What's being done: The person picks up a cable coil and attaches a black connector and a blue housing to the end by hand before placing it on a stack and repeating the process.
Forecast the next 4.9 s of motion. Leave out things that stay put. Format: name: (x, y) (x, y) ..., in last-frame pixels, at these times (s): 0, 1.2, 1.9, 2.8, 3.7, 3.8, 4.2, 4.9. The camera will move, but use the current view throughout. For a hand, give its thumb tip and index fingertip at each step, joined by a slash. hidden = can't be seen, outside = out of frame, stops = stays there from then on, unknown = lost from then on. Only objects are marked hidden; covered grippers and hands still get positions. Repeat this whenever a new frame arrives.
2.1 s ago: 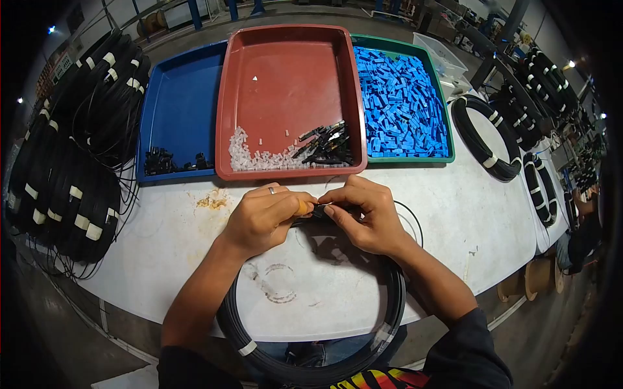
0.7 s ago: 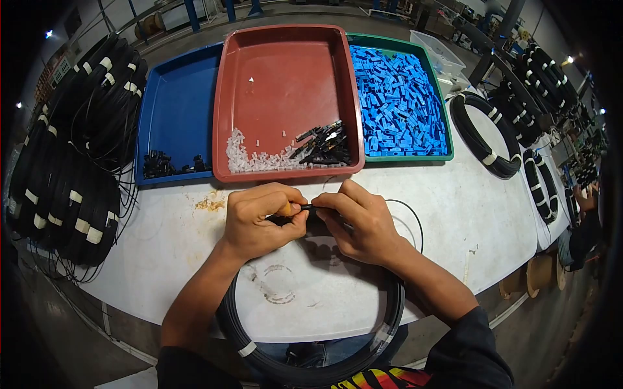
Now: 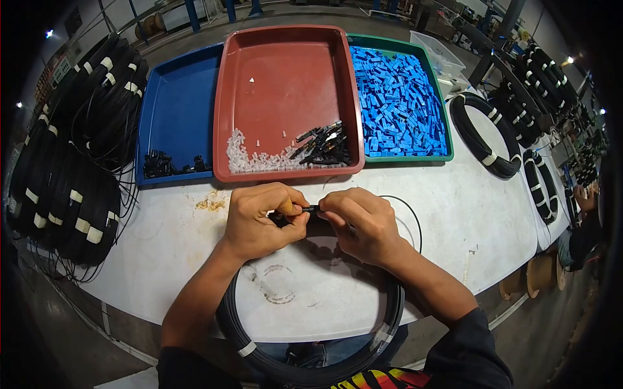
left hand: (303, 216)/(293, 213) (306, 211)/(303, 203) (308, 218)/(306, 216) (309, 217)/(304, 218) (306, 218)/(310, 213) (306, 218)/(311, 214) (306, 217)/(309, 216) (309, 215)/(308, 208)

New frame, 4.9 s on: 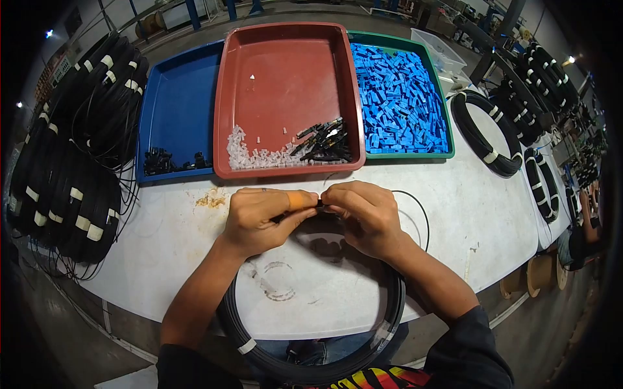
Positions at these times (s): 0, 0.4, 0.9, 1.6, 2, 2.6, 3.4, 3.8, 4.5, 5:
black cable coil: (311, 294) (312, 293) (312, 293) (312, 293) (311, 293) (308, 286) (296, 270) (298, 271) (297, 269) (303, 279)
black connector: (319, 202) (306, 200) (303, 201) (302, 204) (304, 205) (304, 212) (306, 212) (304, 212) (304, 212) (306, 207)
left hand: (309, 211)/(308, 204) (306, 206)/(301, 179) (304, 207)/(298, 179) (305, 208)/(300, 182) (291, 192)/(286, 163) (275, 133)/(282, 123) (250, 141)/(255, 138) (251, 143)/(258, 143) (246, 139)/(250, 137) (258, 142)/(261, 138)
right hand: (333, 210)/(327, 198) (338, 211)/(321, 195) (335, 219)/(314, 194) (332, 221)/(311, 201) (332, 223)/(311, 200) (335, 223)/(311, 208) (338, 223)/(311, 204) (338, 223)/(310, 205) (336, 221)/(310, 204) (339, 218)/(312, 203)

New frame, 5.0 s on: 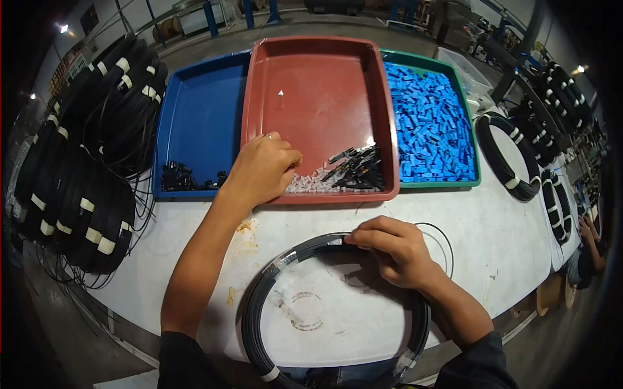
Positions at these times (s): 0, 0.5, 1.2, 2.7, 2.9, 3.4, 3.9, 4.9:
black cable coil: (336, 313) (345, 333) (340, 327) stops
black connector: (342, 241) (358, 229) (353, 229) (353, 233) (351, 239) (350, 251) stops
small clear plastic cap: hidden (341, 226) (343, 230) (338, 236) (335, 245) hidden hidden hidden
left hand: (289, 166)/(293, 162) (336, 225)/(339, 220) (334, 232)/(337, 224) (336, 243)/(337, 219) (341, 261)/(339, 222) (338, 284)/(342, 246) (340, 267)/(345, 244) (341, 263)/(343, 242)
right hand: (374, 252)/(350, 238) (378, 239)/(368, 229) (376, 238)/(365, 228) (376, 236)/(366, 224) (376, 240)/(363, 229) (361, 255)/(357, 244) (364, 252)/(362, 244) (369, 246)/(363, 240)

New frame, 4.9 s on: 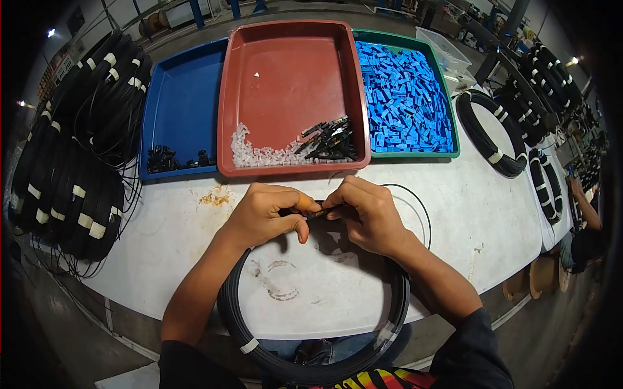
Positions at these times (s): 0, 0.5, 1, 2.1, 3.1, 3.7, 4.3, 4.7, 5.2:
black cable coil: (313, 293) (314, 293) (313, 294) (337, 297) (346, 249) (347, 252) (348, 252) (349, 250) (326, 286)
black connector: (319, 213) (320, 212) (319, 212) (309, 215) hidden hidden hidden hidden (323, 196)
left hand: (311, 229)/(312, 208) (311, 228)/(312, 208) (311, 226)/(313, 208) (265, 219)/(296, 194) (405, 102)/(415, 101) (410, 98)/(422, 100) (416, 115)/(428, 118) (419, 115)/(424, 116) (352, 125)/(361, 113)
right hand: (339, 211)/(331, 204) (335, 212)/(333, 204) (334, 211)/(331, 203) (329, 222)/(319, 207) (329, 233)/(318, 214) (329, 234)/(319, 212) (325, 226)/(322, 212) (326, 226)/(322, 211) (330, 204)/(332, 192)

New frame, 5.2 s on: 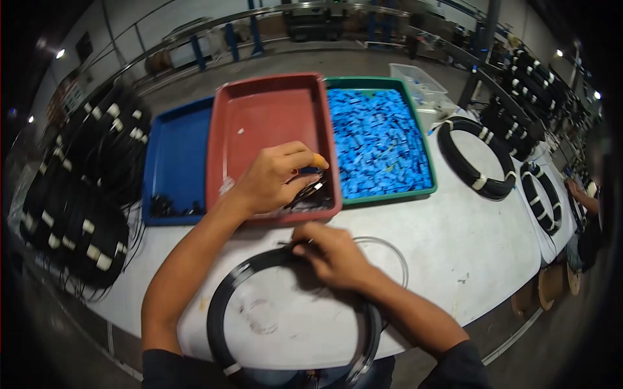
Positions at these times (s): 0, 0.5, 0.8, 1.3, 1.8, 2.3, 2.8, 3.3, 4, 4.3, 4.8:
black cable coil: (294, 321) (282, 330) stops
black connector: (290, 244) (283, 246) (282, 251) (281, 251) (279, 252) (280, 252) (280, 253) (277, 251) (277, 257) (283, 256) (285, 251)
blue connector housing: hidden (263, 235) (263, 244) (263, 247) (263, 253) (264, 251) (264, 249) (253, 247) (262, 260) (266, 260) (268, 254)
left hand: (313, 179)/(320, 167) (274, 248)/(274, 235) (275, 253)/(273, 243) (275, 255)/(271, 235) (274, 261)/(272, 246) (275, 258)/(272, 244) (274, 262)/(267, 244) (270, 258)/(247, 242) (280, 281)/(254, 256) (281, 283)/(258, 257) (278, 268)/(265, 247)
right hand: (297, 251)/(298, 240) (300, 251)/(293, 243) (300, 258)/(287, 249) (303, 259)/(285, 246) (310, 272)/(278, 251) (311, 267)/(285, 252) (308, 269)/(283, 251) (299, 251)/(293, 234) (290, 265)/(287, 242) (293, 264)/(301, 249) (299, 253)/(305, 245)

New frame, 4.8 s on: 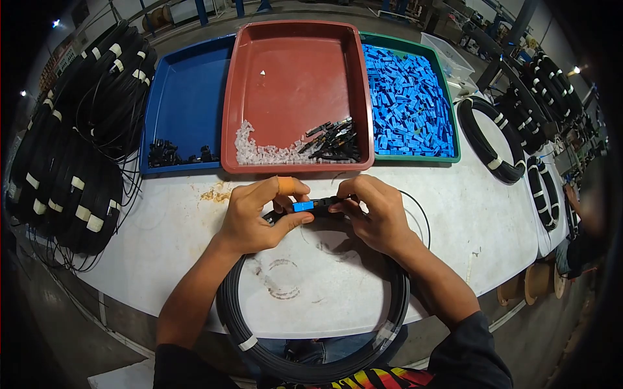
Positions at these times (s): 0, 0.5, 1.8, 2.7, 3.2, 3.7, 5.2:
left hand: (312, 222)/(301, 198) (305, 213)/(299, 188) (308, 223)/(310, 195) (308, 219)/(303, 193) (312, 223)/(314, 208) (315, 224)/(315, 218) (315, 226)/(315, 218)
right hand: (334, 206)/(345, 198) (341, 204)/(341, 200) (343, 219)/(343, 219) (347, 215)/(341, 210) (345, 217)/(339, 209) (340, 221)/(335, 209) (334, 218)/(332, 209)

